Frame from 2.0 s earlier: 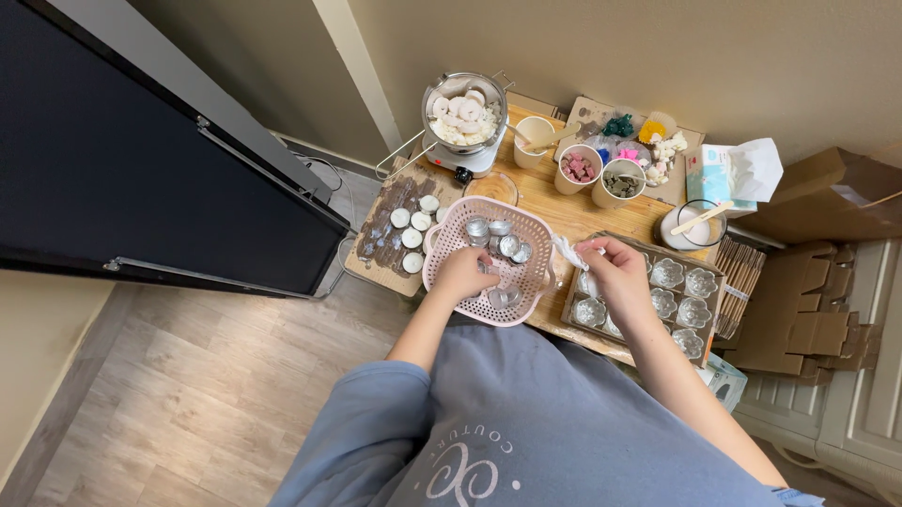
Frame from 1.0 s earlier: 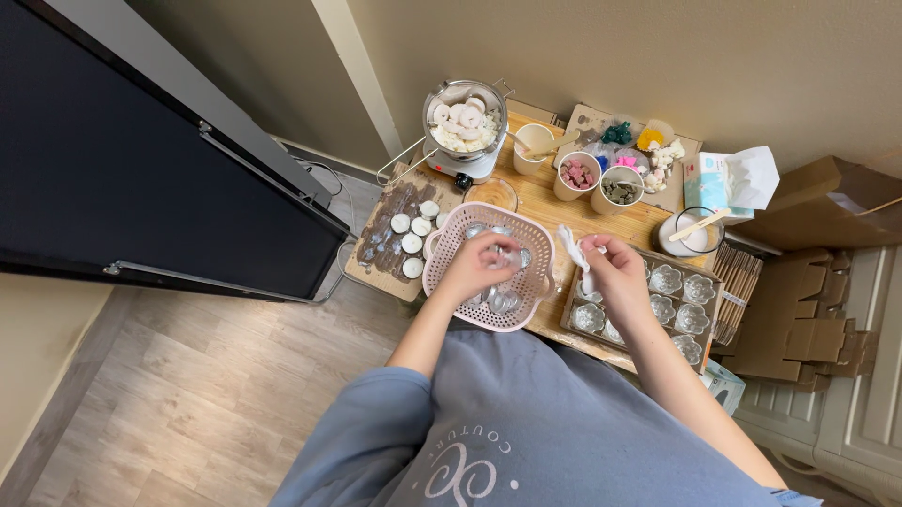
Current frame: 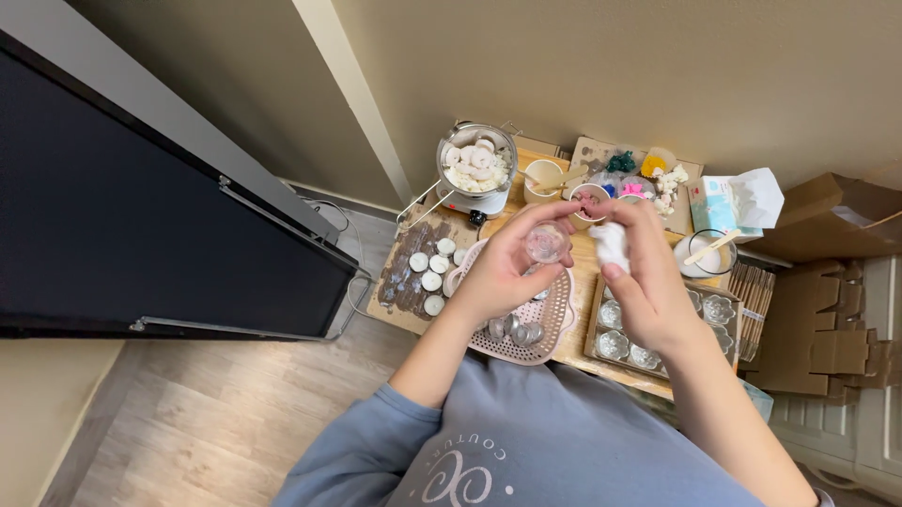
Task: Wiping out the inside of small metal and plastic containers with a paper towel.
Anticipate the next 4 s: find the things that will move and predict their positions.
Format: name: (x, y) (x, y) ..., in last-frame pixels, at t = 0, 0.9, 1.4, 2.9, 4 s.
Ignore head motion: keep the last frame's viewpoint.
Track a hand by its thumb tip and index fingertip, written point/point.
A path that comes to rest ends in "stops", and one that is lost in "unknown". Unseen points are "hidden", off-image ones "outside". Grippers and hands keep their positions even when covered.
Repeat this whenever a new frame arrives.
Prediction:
small crumpled white paper towel: (610, 245) (540, 248) (562, 238) (555, 251) (539, 259)
left hand: (564, 271)/(575, 206) (543, 248)/(547, 233) (546, 240)/(545, 229) (559, 295)/(561, 286) (542, 297)/(534, 287)
right hand: (602, 264)/(598, 206) (542, 255)/(544, 237) (554, 246)/(545, 239) (574, 280)/(556, 269) (554, 278)/(551, 258)

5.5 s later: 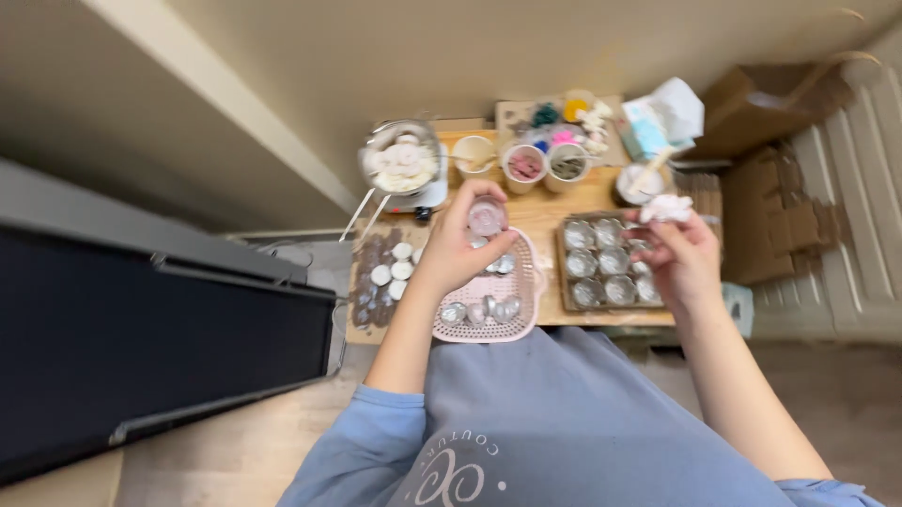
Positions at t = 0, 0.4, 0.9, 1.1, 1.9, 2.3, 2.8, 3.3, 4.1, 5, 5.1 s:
small clear plastic cup: (486, 217) (500, 199) (536, 168) (554, 148) hidden hidden hidden hidden (609, 81) (541, 109) (530, 114)
white paper towel sheet: (676, 108) (676, 108) (676, 108) (676, 108) outside outside outside outside outside outside outside
left hand: (514, 235)/(499, 202) (521, 217)/(510, 181) (555, 185)/(545, 148) (574, 164)/(566, 130) (630, 140)/(618, 122) (626, 135)/(608, 121) (630, 129)/(610, 117) (618, 146)/(605, 132) (623, 100)/(619, 75) (549, 139)/(542, 65) (538, 148)/(536, 85)
right hand: (656, 223)/(651, 207) (661, 226)/(662, 228) (631, 223)/(641, 217) (646, 162)/(649, 155) (641, 90)/(645, 97) (645, 64)/(654, 72) (657, 54)/(661, 64) (655, 50)/(658, 67) outside (556, 110)/(550, 108) (555, 112)/(548, 107)

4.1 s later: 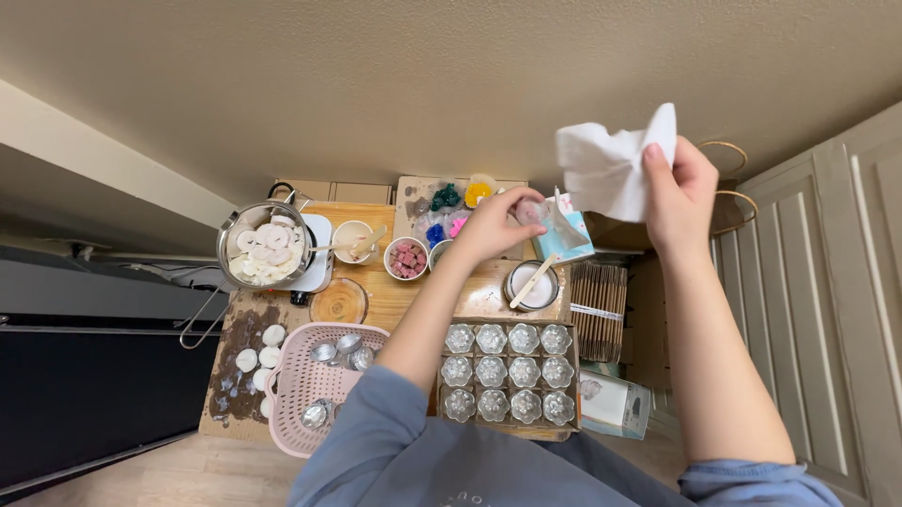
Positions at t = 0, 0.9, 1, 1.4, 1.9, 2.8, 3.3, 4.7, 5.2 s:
small clear plastic cup: (530, 213) (423, 306) (405, 322) (410, 357) hidden hidden hidden hidden hidden
white paper towel sheet: (615, 166) (331, 399) (322, 407) (322, 443) (259, 480) (330, 400) (293, 416) (317, 391) (335, 383)
left hand: (543, 235)/(541, 204) (424, 352)/(401, 297) (416, 357)/(408, 295) (424, 376)/(400, 332) (399, 351)/(405, 338) (388, 324)/(387, 320) (366, 311)/(380, 308) (381, 324)/(387, 323) (356, 364)/(367, 325)
right hand: (652, 148)/(638, 152) (440, 306)/(437, 297) (437, 312)/(433, 298) (432, 331)/(430, 311) (407, 349)/(391, 338) (408, 323)/(410, 306) (390, 334)/(385, 317) (401, 319)/(414, 313) (392, 326)/(392, 319)

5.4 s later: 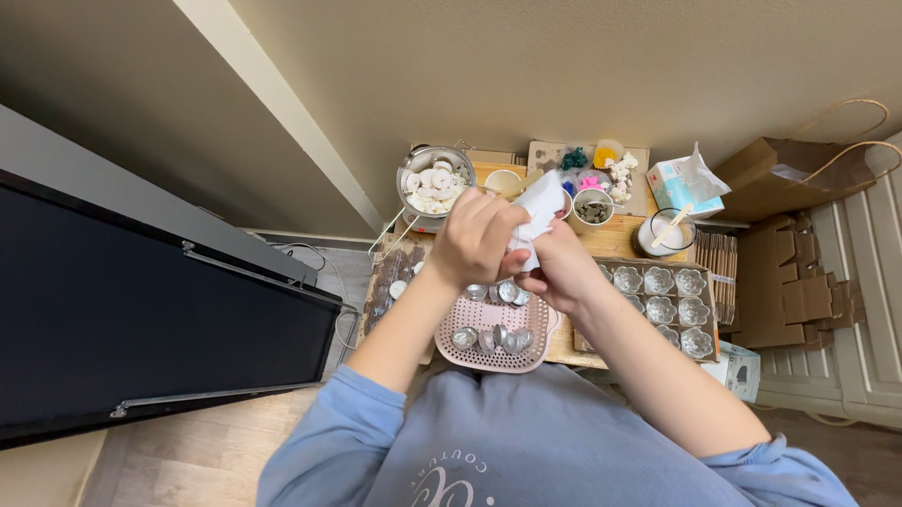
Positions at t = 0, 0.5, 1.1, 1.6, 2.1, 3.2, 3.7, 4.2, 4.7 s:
small clear plastic cup: hidden (482, 227) hidden hidden hidden hidden (502, 238) (522, 244) (516, 235)
white paper towel sheet: (538, 213) (581, 188) (527, 243) (534, 244) (544, 243) (562, 310) (616, 252) (567, 254) (544, 245)
left hand: (528, 247)/(516, 212) (447, 204)/(499, 217) (498, 219)/(528, 236) (491, 208)/(523, 234) (493, 209)/(522, 232) (508, 259)/(529, 237) (446, 213)/(516, 220) (473, 217)/(537, 224) (473, 211)/(530, 219)
right hand: (513, 238)/(510, 229) (570, 222)/(578, 196) (537, 280)/(509, 248) (550, 283)/(515, 243) (568, 288)/(527, 239) (580, 303)/(543, 298) (657, 229)/(614, 217) (565, 255)/(560, 230) (557, 247)/(572, 228)

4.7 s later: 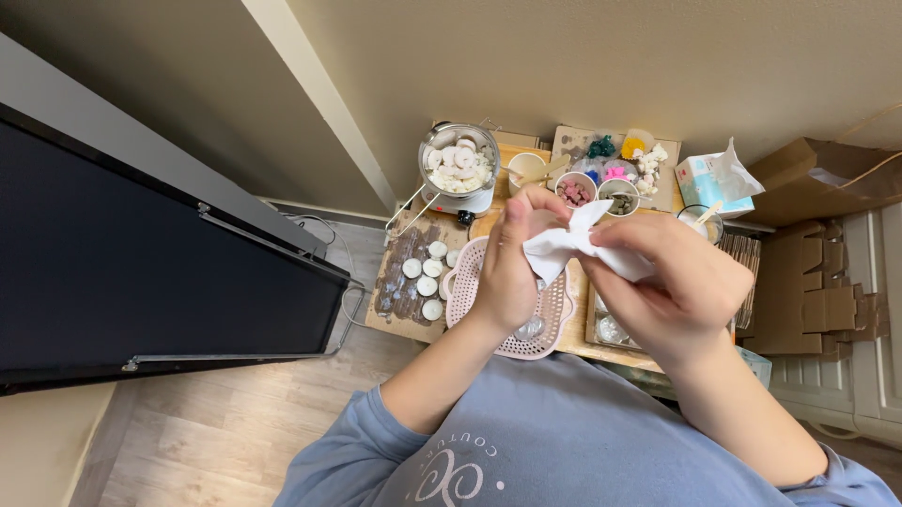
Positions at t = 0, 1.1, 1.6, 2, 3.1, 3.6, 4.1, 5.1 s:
small clear plastic cup: (544, 231) hidden hidden hidden (530, 244) (523, 241) (521, 242) (540, 244)
white paper towel sheet: (575, 244) (587, 250) (581, 253) (581, 252) (616, 219) (588, 224) (622, 225) (543, 261)
left hand: (502, 202)/(559, 215) (545, 216)/(557, 226) (536, 215)/(554, 231) (540, 217)/(552, 232) (509, 197)/(552, 235) (494, 202)/(542, 222) (492, 198)/(546, 231) (532, 204)/(532, 228)
right hand: (587, 247)/(607, 229) (551, 259)/(564, 256) (545, 249)/(574, 245) (551, 255)/(581, 250) (617, 226)/(613, 178) (593, 250)/(597, 183) (609, 252)/(613, 235) (567, 280)/(543, 245)

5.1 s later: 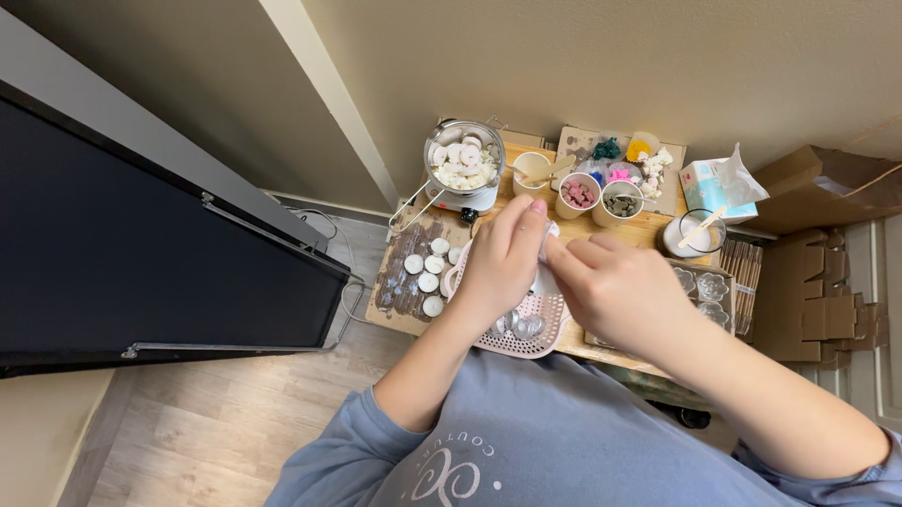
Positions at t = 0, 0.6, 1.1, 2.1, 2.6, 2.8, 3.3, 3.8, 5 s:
small clear plastic cup: (544, 245) (543, 242) (541, 240) (547, 251) (554, 250) (554, 257) (537, 265) (516, 239) hidden
white paper towel sheet: (547, 262) (565, 273) (566, 244) (545, 264) (558, 268) (554, 277) (572, 277) (596, 246) (541, 246)
left hand: (538, 205)/(536, 229) (534, 224)/(548, 232) (515, 199)/(551, 219) (524, 207)/(555, 234) (535, 209)/(564, 237) (541, 216)/(562, 239) (524, 245)/(541, 238) (489, 199)/(529, 222) (513, 200)/(527, 223)
right hand: (570, 281)/(547, 246) (569, 266)/(541, 273) (580, 264)/(569, 230) (560, 282)/(543, 246) (577, 287)/(564, 243) (562, 296)/(558, 274) (575, 270)/(562, 294) (613, 244)/(583, 250) (561, 283)/(527, 223)

